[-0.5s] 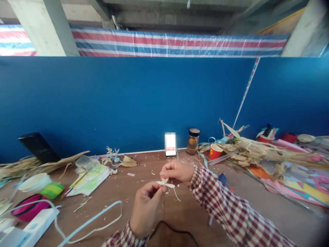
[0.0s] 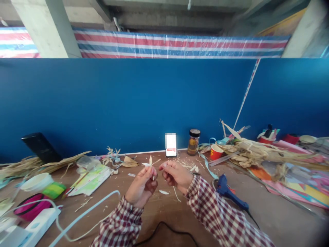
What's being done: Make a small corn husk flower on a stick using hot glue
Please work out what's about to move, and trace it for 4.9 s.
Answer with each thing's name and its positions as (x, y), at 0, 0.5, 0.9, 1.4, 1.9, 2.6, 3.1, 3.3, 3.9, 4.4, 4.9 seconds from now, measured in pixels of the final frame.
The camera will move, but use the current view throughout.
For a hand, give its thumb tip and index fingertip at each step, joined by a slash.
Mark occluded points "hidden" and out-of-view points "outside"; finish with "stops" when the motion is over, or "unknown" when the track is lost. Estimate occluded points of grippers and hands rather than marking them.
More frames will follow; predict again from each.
corn husk flower on a thin stick: (151, 164) (151, 172) (149, 172) (152, 173) (152, 173) (158, 174) (156, 175) (157, 176) (150, 173) (154, 175) (156, 176)
small corn husk petal: (164, 192) (164, 192) (164, 192) (164, 192) (164, 192) (164, 192) (164, 192) (164, 192) (164, 192) (163, 192) (166, 172)
left hand: (152, 169)/(152, 173) (152, 177)/(152, 180) (153, 177)/(154, 180) (155, 179)/(157, 178) (155, 179)/(156, 181) (159, 179)/(160, 177) (156, 181)/(157, 178) (157, 182)/(158, 179) (150, 179)/(151, 176) (155, 180)/(155, 178) (158, 181)/(158, 181)
right hand: (162, 164)/(160, 170) (158, 175)/(159, 172) (157, 183)/(158, 188) (155, 186)/(156, 191) (156, 186)/(157, 191) (173, 182)/(173, 181) (183, 178)/(183, 175) (184, 177)/(183, 176) (166, 195)/(166, 193) (168, 193)/(166, 193) (168, 174)/(170, 174)

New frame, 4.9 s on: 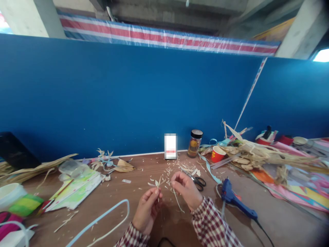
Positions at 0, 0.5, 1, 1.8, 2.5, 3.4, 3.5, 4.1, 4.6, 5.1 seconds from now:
small corn husk petal: (172, 183) (162, 184) (161, 186) (159, 185) (164, 182) hidden hidden hidden hidden hidden
right hand: (171, 182)/(172, 182) (165, 182)/(164, 183) (163, 184)/(162, 186) (163, 182)/(162, 179) (169, 181)/(167, 181) (158, 191)/(159, 197) (159, 191)/(160, 196) (159, 196)/(161, 200) stops

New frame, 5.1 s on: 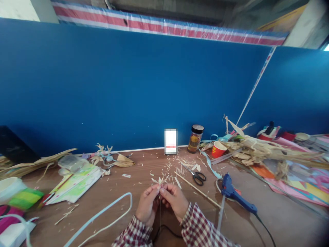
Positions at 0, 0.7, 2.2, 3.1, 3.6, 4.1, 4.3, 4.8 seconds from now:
right hand: (160, 189)/(161, 194) (161, 188)/(162, 195) (162, 188)/(162, 194) (184, 195)/(181, 193) (285, 191)/(281, 200) unknown

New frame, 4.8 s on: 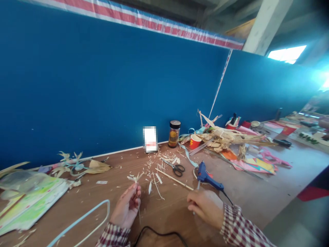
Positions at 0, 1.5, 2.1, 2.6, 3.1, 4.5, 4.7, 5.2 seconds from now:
corn husk flower on a thin stick: (136, 179) (136, 179) (136, 179) (137, 176) (139, 177) (144, 189) (144, 175) (144, 175)
blue hot glue gun: (204, 175) (216, 169) (222, 164) (173, 179) (161, 183) (190, 173) (192, 171) (193, 178)
left hand: (137, 187)/(137, 184) (137, 187)/(138, 184) (138, 188)/(138, 183) (138, 188)/(139, 182) (139, 187)/(138, 184) (146, 207)/(143, 200) (146, 189)/(146, 187) (146, 186)/(144, 184)
right hand: (191, 206)/(190, 204) (227, 179)/(223, 173) (218, 174)/(217, 171) (177, 193)/(176, 198) (167, 189)/(166, 201) (193, 179)/(182, 179) (196, 178)/(183, 177) (196, 184)/(183, 181)

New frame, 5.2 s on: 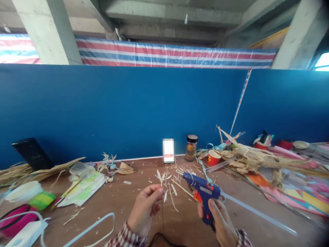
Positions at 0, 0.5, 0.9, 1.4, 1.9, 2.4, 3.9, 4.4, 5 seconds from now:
corn husk flower on a thin stick: (162, 179) (158, 180) (158, 185) (156, 185) (157, 187) stops
blue hot glue gun: (205, 189) (196, 195) (184, 197) (184, 196) (181, 197) (181, 197) (182, 196) (179, 197) (179, 198)
left hand: (163, 189)/(162, 188) (159, 188)/(161, 186) (160, 191)/(161, 190) (158, 193)/(158, 193) (159, 194)/(158, 193) (159, 194)/(159, 194) stops
right hand: (210, 198)/(197, 194) (202, 204)/(190, 209) (189, 204)/(184, 217) (188, 203)/(181, 209) (184, 203)/(181, 215) (185, 203)/(182, 214) (185, 202)/(181, 208) (184, 204)/(182, 217) (182, 206)/(182, 215)

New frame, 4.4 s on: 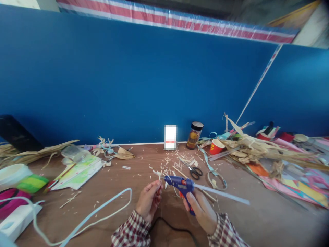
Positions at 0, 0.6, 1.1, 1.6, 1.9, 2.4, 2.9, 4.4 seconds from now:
right hand: (188, 193)/(186, 205) (187, 195)/(185, 203) (188, 195)/(187, 205) (189, 195)/(187, 204) (188, 195)/(187, 205) (188, 195)/(187, 204) (188, 195)/(186, 203) (187, 196)/(183, 195)

